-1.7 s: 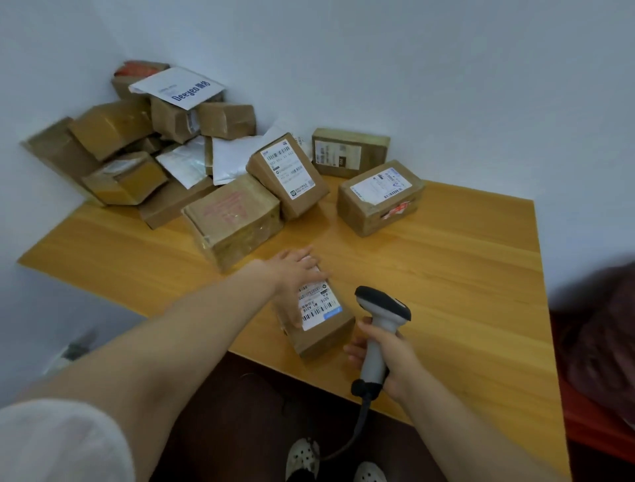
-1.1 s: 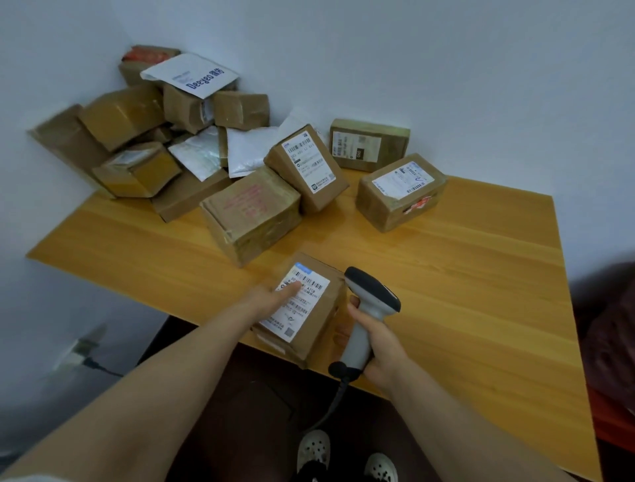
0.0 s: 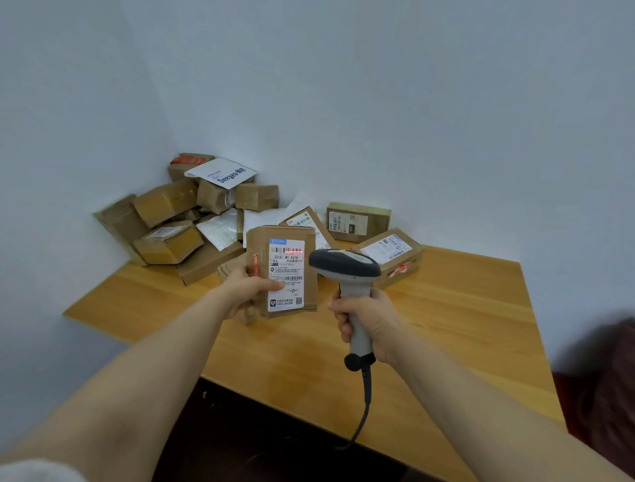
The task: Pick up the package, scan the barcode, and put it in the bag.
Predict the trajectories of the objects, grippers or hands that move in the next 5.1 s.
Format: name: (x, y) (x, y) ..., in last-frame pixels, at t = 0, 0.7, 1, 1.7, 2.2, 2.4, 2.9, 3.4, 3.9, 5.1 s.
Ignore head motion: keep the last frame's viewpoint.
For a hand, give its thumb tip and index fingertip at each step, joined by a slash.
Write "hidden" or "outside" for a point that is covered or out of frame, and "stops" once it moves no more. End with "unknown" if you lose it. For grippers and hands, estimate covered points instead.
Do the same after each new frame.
gray handheld barcode scanner: (352, 293) (350, 287) (390, 294) outside outside outside outside outside outside outside
cardboard box with blue-tabbed label and red strip: (282, 270) (283, 269) (323, 268) outside outside outside outside outside outside hidden
pink woven sack: (613, 393) (613, 393) (613, 393) (613, 393) (613, 393) (613, 393) outside outside outside outside
left hand: (283, 287)/(268, 272) (285, 285)/(273, 271) (317, 273)/(315, 279) outside outside outside outside outside outside outside
right hand: (326, 308)/(335, 305) (323, 300)/(332, 296) (363, 293)/(369, 293) outside outside outside outside outside outside outside

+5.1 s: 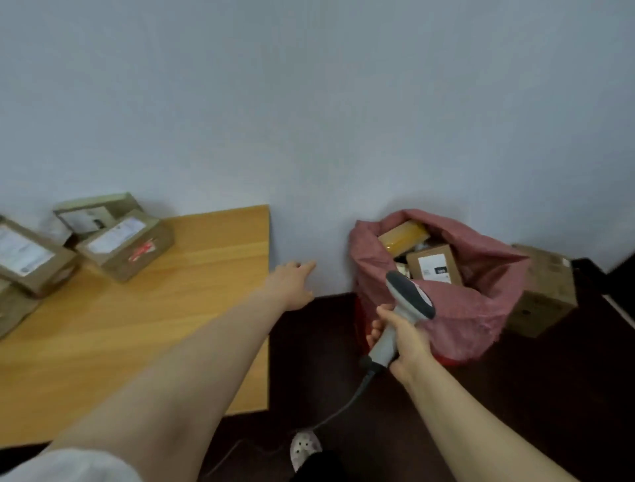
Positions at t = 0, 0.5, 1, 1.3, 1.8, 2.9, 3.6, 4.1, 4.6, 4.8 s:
gray handheld barcode scanner: (401, 316) (129, 329) (113, 278) (136, 262) (141, 262) (8, 296) outside (52, 291) (217, 321) (317, 327)
taped cardboard box with torn red sticker: (126, 244) (126, 244) (126, 244) (125, 244) (127, 269) (39, 271) (9, 272) (28, 261) (175, 287) (272, 287)
left hand: (314, 292)/(312, 257) (56, 341)/(34, 304) (57, 299)/(43, 274) (89, 256)/(80, 240) (106, 281)/(77, 256) outside/(19, 275) outside (2, 269)/(28, 273) (153, 300)/(178, 293) (253, 295)/(267, 285)
right hand: (373, 315)/(377, 313) (103, 335)/(105, 338) (93, 284)/(96, 286) (116, 266)/(119, 266) (122, 264)/(128, 264) outside outside (26, 294)/(39, 285) (190, 318)/(211, 312) (287, 324)/(305, 319)

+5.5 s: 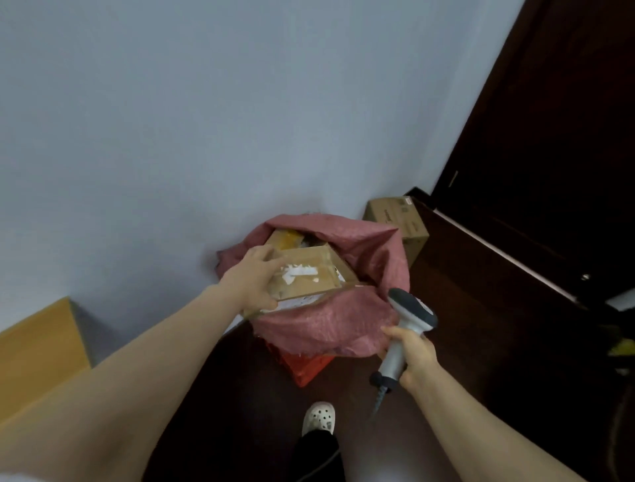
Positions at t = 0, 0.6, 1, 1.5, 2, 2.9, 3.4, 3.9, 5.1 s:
gray handheld barcode scanner: (405, 333) (387, 288) (382, 277) (376, 274) (377, 281) outside outside hidden outside
taped cardboard box with torn red sticker: (300, 277) (319, 290) (315, 288) (319, 278) (322, 286) (326, 253) stops
left hand: (277, 303)/(287, 256) (331, 285)/(319, 235) (326, 257)/(315, 231) (322, 267)/(326, 218) (317, 280)/(320, 229) outside/(127, 438) unknown
right hand: (377, 333)/(389, 331) (364, 286)/(372, 289) (362, 278)/(371, 278) (354, 275)/(362, 278) (355, 280)/(364, 282) outside outside unknown

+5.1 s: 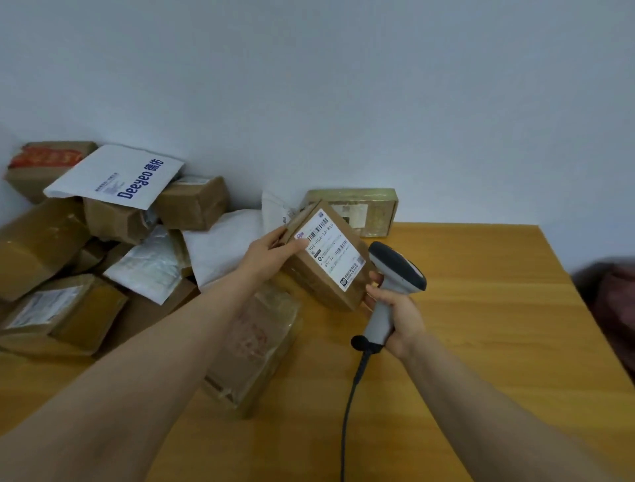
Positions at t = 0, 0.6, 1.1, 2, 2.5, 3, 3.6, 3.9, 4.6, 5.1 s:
gray handheld barcode scanner: (390, 290) (554, 480) outside outside outside outside outside outside outside outside
brown cardboard box with large barcode label: (327, 255) (448, 397) outside (458, 473) outside outside outside outside outside outside
pink woven sack: (617, 313) (617, 313) (617, 313) (617, 313) (617, 313) (617, 313) outside outside outside outside
left hand: (308, 239)/(287, 224) (443, 375)/(377, 324) (388, 420)/(342, 369) (399, 370)/(371, 349) outside outside outside outside outside outside
right hand: (361, 292)/(364, 278) outside/(502, 455) outside outside outside outside outside outside outside outside

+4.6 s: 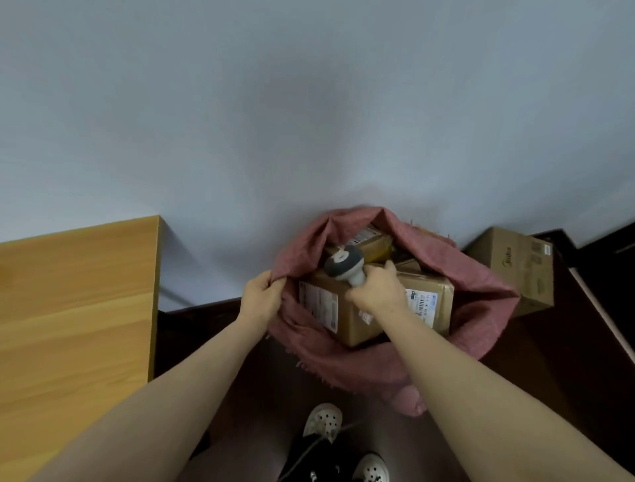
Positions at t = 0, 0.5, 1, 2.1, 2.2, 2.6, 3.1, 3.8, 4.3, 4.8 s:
gray handheld barcode scanner: (349, 270) (428, 330) (423, 353) (506, 364) (499, 363) (488, 381) (477, 395) outside outside outside
brown cardboard box with large barcode label: (337, 310) (366, 312) (365, 316) (401, 289) (401, 289) (401, 289) (401, 289) (401, 289) hidden hidden
pink woven sack: (385, 303) (393, 311) (386, 306) (403, 282) (401, 279) (401, 299) (388, 311) outside outside hidden
left hand: (282, 277)/(285, 288) (332, 297)/(307, 286) (353, 318)/(303, 286) (390, 291)/(379, 291) (395, 291)/(380, 289) (341, 311)/(332, 308) (329, 329)/(311, 320) outside/(110, 454) outside outside
right hand: (348, 293)/(355, 281) (406, 340)/(415, 337) (398, 354)/(407, 355) (471, 346)/(476, 333) (468, 348)/(470, 332) (457, 367)/(463, 358) (443, 378)/(453, 372) outside outside outside

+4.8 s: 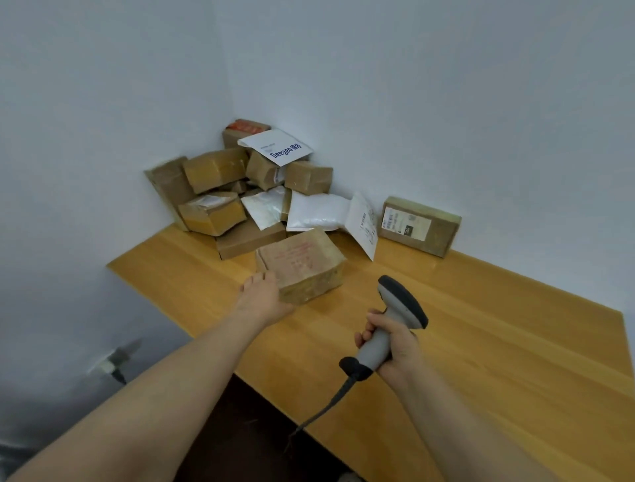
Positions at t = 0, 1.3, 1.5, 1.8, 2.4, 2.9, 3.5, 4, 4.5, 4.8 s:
gray handheld barcode scanner: (391, 323) (357, 289) (356, 290) (344, 289) (324, 260) (326, 241) (324, 245) (407, 312) outside outside
large taped cardboard box with red stamp: (301, 266) (315, 299) (302, 286) (300, 283) (293, 234) (290, 225) (294, 228) (365, 269) outside outside
left hand: (297, 305)/(272, 269) (314, 281)/(291, 250) (285, 268)/(283, 271) (277, 270)/(274, 269) (270, 232)/(265, 219) (268, 226)/(261, 212) (268, 228)/(263, 213) (321, 259)/(332, 259) outside outside
right hand: (362, 320)/(364, 318) (337, 286)/(340, 286) (337, 286)/(340, 285) (324, 282)/(328, 283) (300, 258)/(306, 257) (300, 241)/(307, 242) (299, 243)/(307, 245) (378, 295)/(389, 297) outside outside

